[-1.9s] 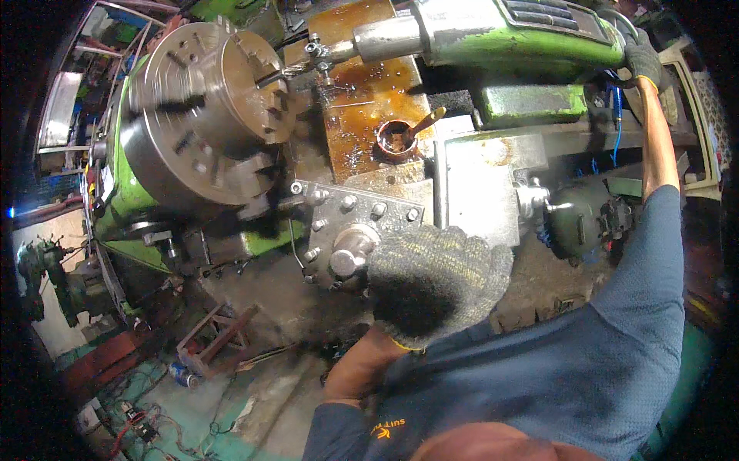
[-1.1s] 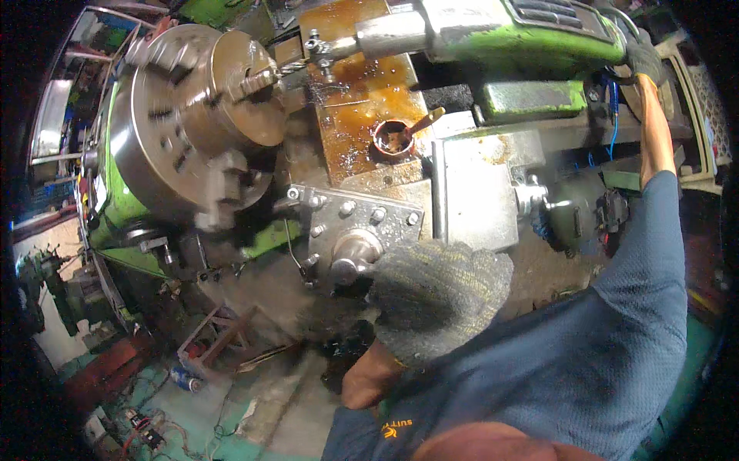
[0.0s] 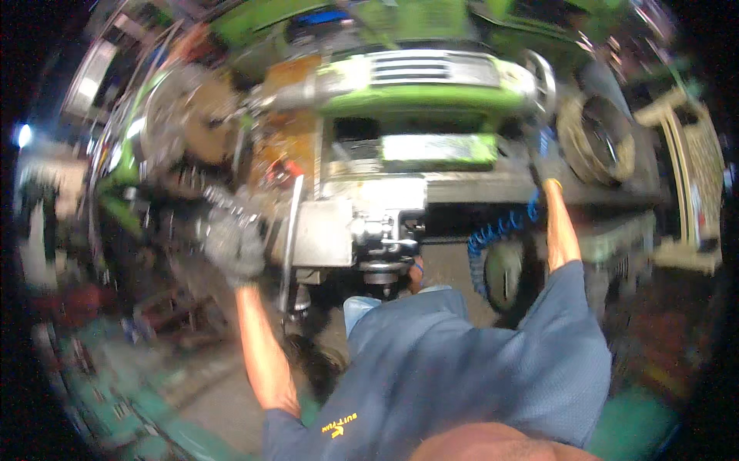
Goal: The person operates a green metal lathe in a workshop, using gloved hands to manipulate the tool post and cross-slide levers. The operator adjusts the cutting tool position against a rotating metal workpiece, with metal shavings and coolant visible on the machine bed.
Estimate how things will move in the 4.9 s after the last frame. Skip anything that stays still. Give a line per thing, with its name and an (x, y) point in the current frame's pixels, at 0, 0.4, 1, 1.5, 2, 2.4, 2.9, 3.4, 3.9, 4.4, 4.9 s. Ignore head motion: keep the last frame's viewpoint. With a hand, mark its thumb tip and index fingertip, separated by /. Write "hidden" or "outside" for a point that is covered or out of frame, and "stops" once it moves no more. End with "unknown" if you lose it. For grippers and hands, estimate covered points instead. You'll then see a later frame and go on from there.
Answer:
blue air blow gun: (544, 141) (580, 194) (331, 114) (299, 114) (304, 105) (291, 107) (275, 100) (281, 97) (304, 105) (413, 141) (584, 177)
left hand: (258, 212)/(251, 215) (268, 212)/(263, 214) (275, 201)/(266, 206) (272, 198)/(265, 201) (279, 191)/(272, 197) (276, 202)/(267, 206) (272, 200)/(262, 201) (273, 201)/(262, 202) (281, 202)/(269, 205) (267, 207)/(262, 214) (262, 213)/(262, 220)
right hand: (543, 155)/(554, 147) (561, 191)/(559, 183) (352, 131)/(351, 104) (323, 127)/(325, 108) (326, 119)/(330, 102) (310, 122)/(314, 105) (289, 124)/(297, 116) (289, 120)/(300, 121) (320, 121)/(325, 105) (420, 168)/(428, 143) (568, 177)/(566, 183)

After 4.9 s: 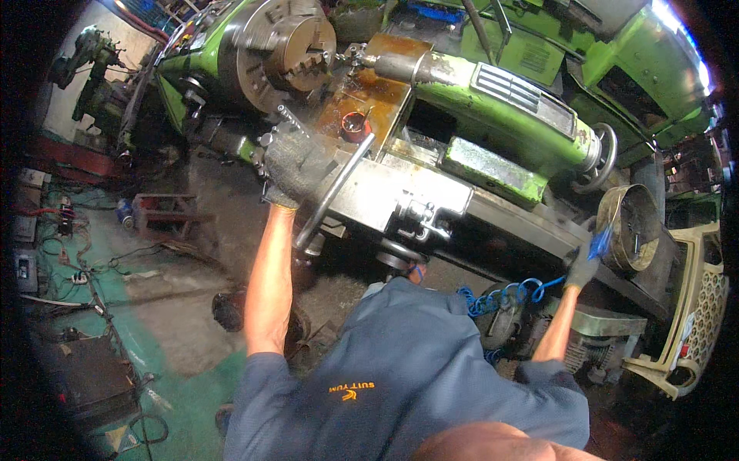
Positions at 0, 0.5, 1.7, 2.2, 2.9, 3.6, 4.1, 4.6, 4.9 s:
blue air blow gun: (599, 242) (587, 211) (576, 208) stops
T-handle chuck key: hidden hidden hidden hidden hidden hidden (224, 134) (232, 9) (262, 16)
round steel lathe chuck: (283, 48) (283, 48) (283, 48) (283, 48) (283, 48) (317, 45) (276, 43) (270, 37) (271, 56)
thin bent control lever with knob: hidden hidden (278, 178) (268, 174) (262, 172) stops
left hand: (324, 148)/(319, 155) (324, 162)/(321, 153) (277, 194)/(279, 199) (271, 190)/(268, 194) (194, 49)/(194, 40) (223, 131)/(224, 123) (221, 136)/(220, 134) (225, 12)/(230, 4) (255, 17)/(266, 8)
right hand: (585, 238)/(581, 243) (579, 210)/(595, 213) (411, 212)/(426, 204) (393, 201)/(402, 189) (410, 142)/(426, 135) outside (258, 16)/(267, 10) (239, 61)/(238, 50) (224, 141)/(231, 126)

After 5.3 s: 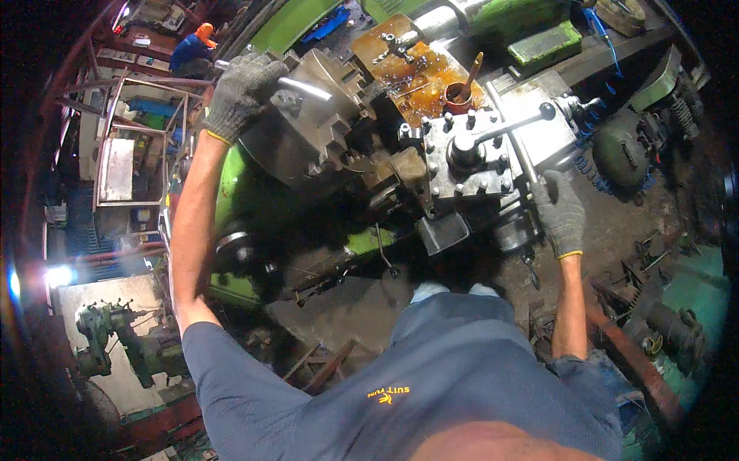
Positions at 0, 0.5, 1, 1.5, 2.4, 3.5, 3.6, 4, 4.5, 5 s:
long steel pipe: (517, 148) (538, 156) (504, 113) (423, 76) (454, 4) outside outside outside outside (549, 157)
T-handle chuck key: (277, 80) (298, 83) (297, 52) (292, 44) (285, 37) (274, 75) (266, 88) (258, 67) (262, 56) (260, 60)
left hand: (275, 85)/(284, 69) (290, 86)/(291, 65) (293, 61)/(290, 52) (294, 50)/(294, 46) (294, 46)/(285, 42) (278, 78)/(263, 96) (274, 85)/(262, 103) (255, 85)/(253, 89) (253, 73)/(251, 77) (273, 64)/(261, 46)
right hand: (536, 186)/(550, 175) (544, 189)/(548, 190) (548, 180)/(557, 172) (473, 127)/(485, 119) (483, 13)/(493, 8) outside outside outside outside (558, 189)/(567, 189)

